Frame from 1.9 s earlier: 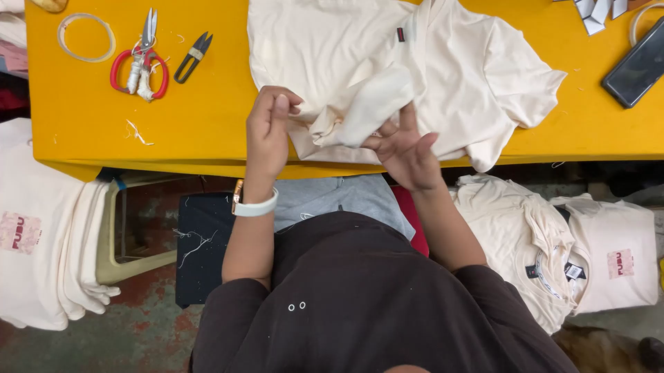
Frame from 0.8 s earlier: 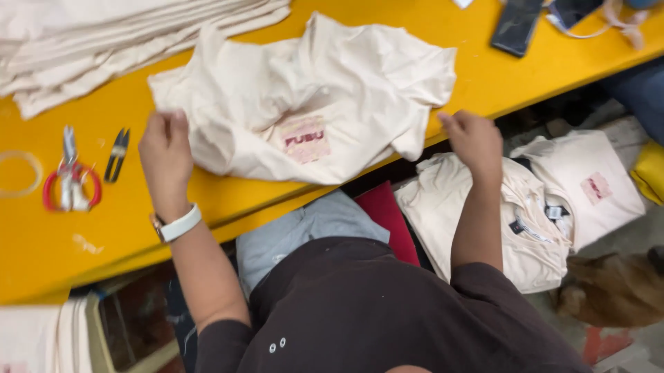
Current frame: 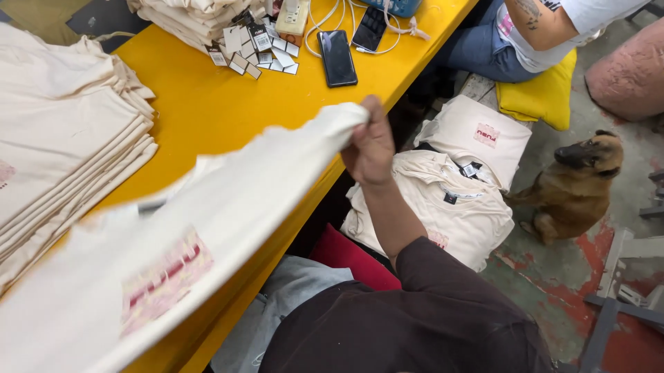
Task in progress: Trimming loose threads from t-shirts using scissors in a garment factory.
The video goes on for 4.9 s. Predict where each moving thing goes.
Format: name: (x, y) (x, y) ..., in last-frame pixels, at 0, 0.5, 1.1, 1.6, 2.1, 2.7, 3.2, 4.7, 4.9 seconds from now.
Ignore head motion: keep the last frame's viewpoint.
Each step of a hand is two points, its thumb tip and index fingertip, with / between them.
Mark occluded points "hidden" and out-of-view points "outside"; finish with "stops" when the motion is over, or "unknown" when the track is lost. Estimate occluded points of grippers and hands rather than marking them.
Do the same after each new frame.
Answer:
cream t-shirt with pink logo: (156, 254) (176, 242) (180, 218) (177, 216) (189, 208) (177, 216) (180, 231) (177, 217) (180, 214)
right hand: (359, 124)/(358, 122) (271, 93)/(278, 90) (221, 254)/(221, 256) (193, 240)/(167, 241) (148, 267)/(146, 269) (201, 252)/(189, 251) (317, 167)/(299, 157) (359, 98)/(329, 86) (363, 89)/(333, 79)

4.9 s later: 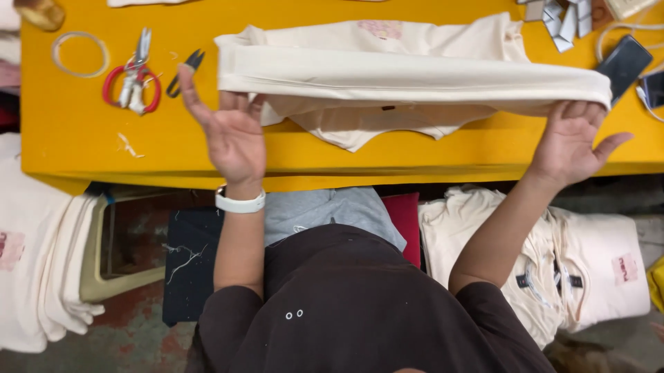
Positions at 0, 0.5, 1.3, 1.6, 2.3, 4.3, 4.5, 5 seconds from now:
cream t-shirt with pink logo: (389, 78) (379, 77) (379, 79) (379, 81) (395, 96) (385, 82) (380, 91) (373, 85)
red-handled scissors: (135, 72) (135, 72) (135, 72) (135, 72) (135, 72) (135, 72) (138, 74) (208, 91)
left hand: (209, 113)/(177, 72) (232, 124)/(203, 78) (225, 129)/(205, 84) (225, 131)/(208, 86) (268, 142)/(247, 117) (159, 61)/(162, 57) (134, 86)/(120, 80) (231, 107)/(213, 82)
right hand: (630, 135)/(613, 97) (616, 127)/(592, 104) (609, 134)/(579, 106) (605, 136)/(576, 107) (615, 128)/(597, 121) (587, 135)/(596, 83) (486, 128)/(549, 69) (428, 129)/(488, 78)

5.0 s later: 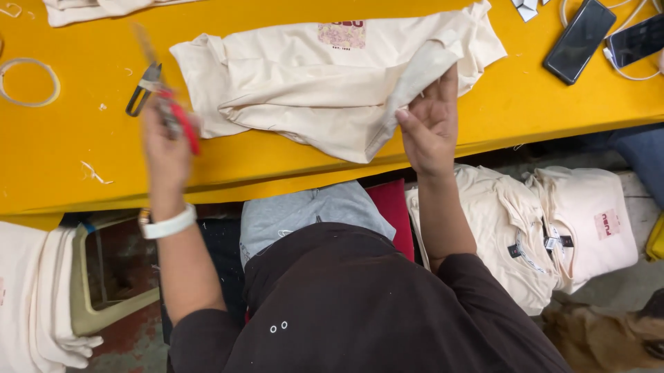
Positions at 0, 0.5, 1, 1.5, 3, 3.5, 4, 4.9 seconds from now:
red-handled scissors: (168, 104) (350, 106) (338, 119) (308, 112) (350, 120) (325, 107) (320, 105) (305, 131)
left hand: (195, 117)/(171, 94) (381, 136)/(351, 107) (368, 122)/(346, 105) (332, 124)/(315, 102) (353, 128)/(356, 111) (345, 126)/(337, 103) (347, 124)/(336, 103) (284, 146)/(289, 125)
right hand: (398, 116)/(451, 57) (388, 129)/(429, 80) (377, 118)/(413, 86) (376, 121)/(405, 86) (368, 131)/(380, 99) (363, 130)/(376, 100) (363, 129)/(377, 98) (366, 125)/(380, 95)

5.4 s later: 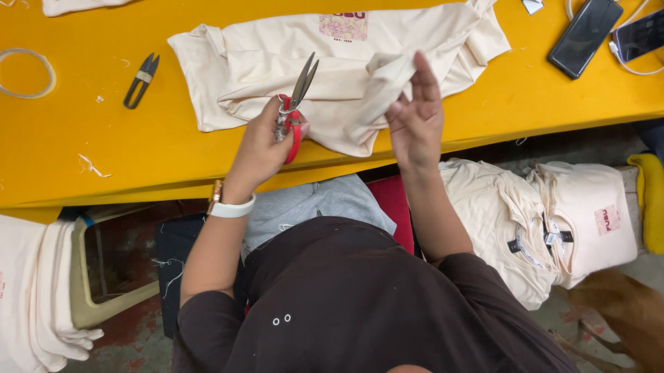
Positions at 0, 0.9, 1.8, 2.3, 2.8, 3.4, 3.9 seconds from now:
red-handled scissors: (289, 112) (313, 123) (326, 154) (330, 159) (330, 154) (345, 155) (346, 157)
left hand: (306, 125)/(295, 120) (316, 135)/(304, 133) (343, 167)/(330, 152) (345, 171)/(334, 159) (341, 175)/(333, 151) (338, 177)/(336, 163) (341, 179)/(338, 167)
right hand: (388, 107)/(417, 56) (496, 38)/(524, 6) (358, 114)/(372, 107) (357, 114)/(373, 103) (368, 129)/(388, 94) (373, 136)/(396, 101) (387, 131)/(397, 111)

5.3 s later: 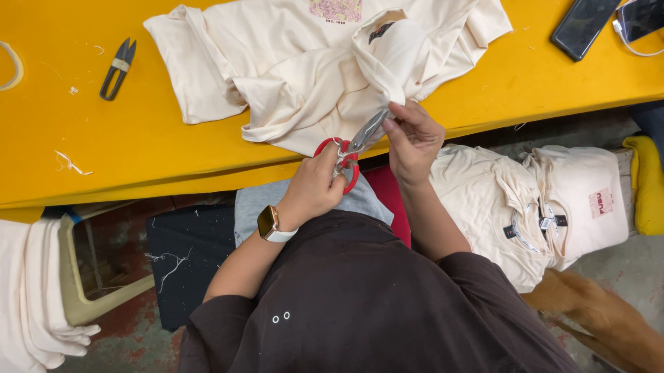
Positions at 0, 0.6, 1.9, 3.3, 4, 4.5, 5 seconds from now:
red-handled scissors: (347, 155) (347, 155) (348, 151) (347, 153) (350, 150) (355, 145) (337, 126)
left hand: (339, 175)/(340, 163) (340, 176)/(343, 164) (340, 174)/(343, 161) (338, 175)/(343, 163) (343, 172)/(348, 158) (346, 170)/(349, 151) (365, 151)/(346, 125)
right hand: (385, 124)/(397, 103) (387, 125)/(400, 102) (378, 127)/(397, 97) (387, 125)/(395, 104) (387, 120)/(400, 97) (381, 126)/(407, 90) (367, 131)/(395, 89)

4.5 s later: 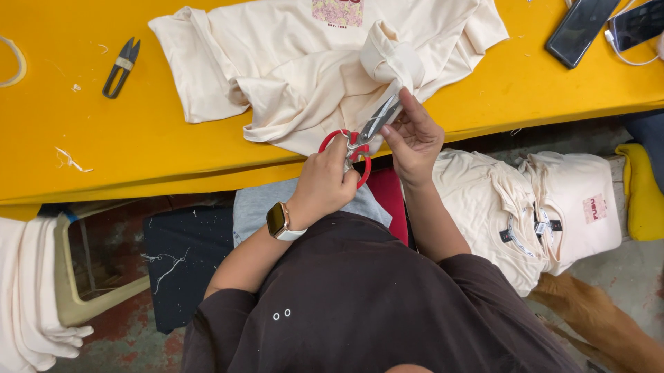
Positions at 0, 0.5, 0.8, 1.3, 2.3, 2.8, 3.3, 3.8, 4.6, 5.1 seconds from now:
red-handled scissors: (356, 146) (339, 127) (332, 147) (317, 152) (316, 90) (330, 135) (339, 142) (342, 144) (347, 141) (350, 138)
left hand: (347, 171)/(349, 152) (366, 151)/(347, 126) (348, 164)/(340, 141) (329, 170)/(324, 155) (349, 97)/(334, 84) (339, 156)/(334, 132) (339, 162)/(332, 150) (337, 167)/(337, 152) (344, 167)/(343, 150) (346, 163)/(348, 147)
right hand: (381, 128)/(408, 93) (368, 133)/(396, 91) (395, 112)/(398, 62) (389, 108)/(403, 60) (365, 123)/(387, 85) (377, 115)/(401, 83) (378, 120)/(401, 87) (376, 120)/(400, 90) (377, 119)/(404, 85) (373, 125)/(401, 86)

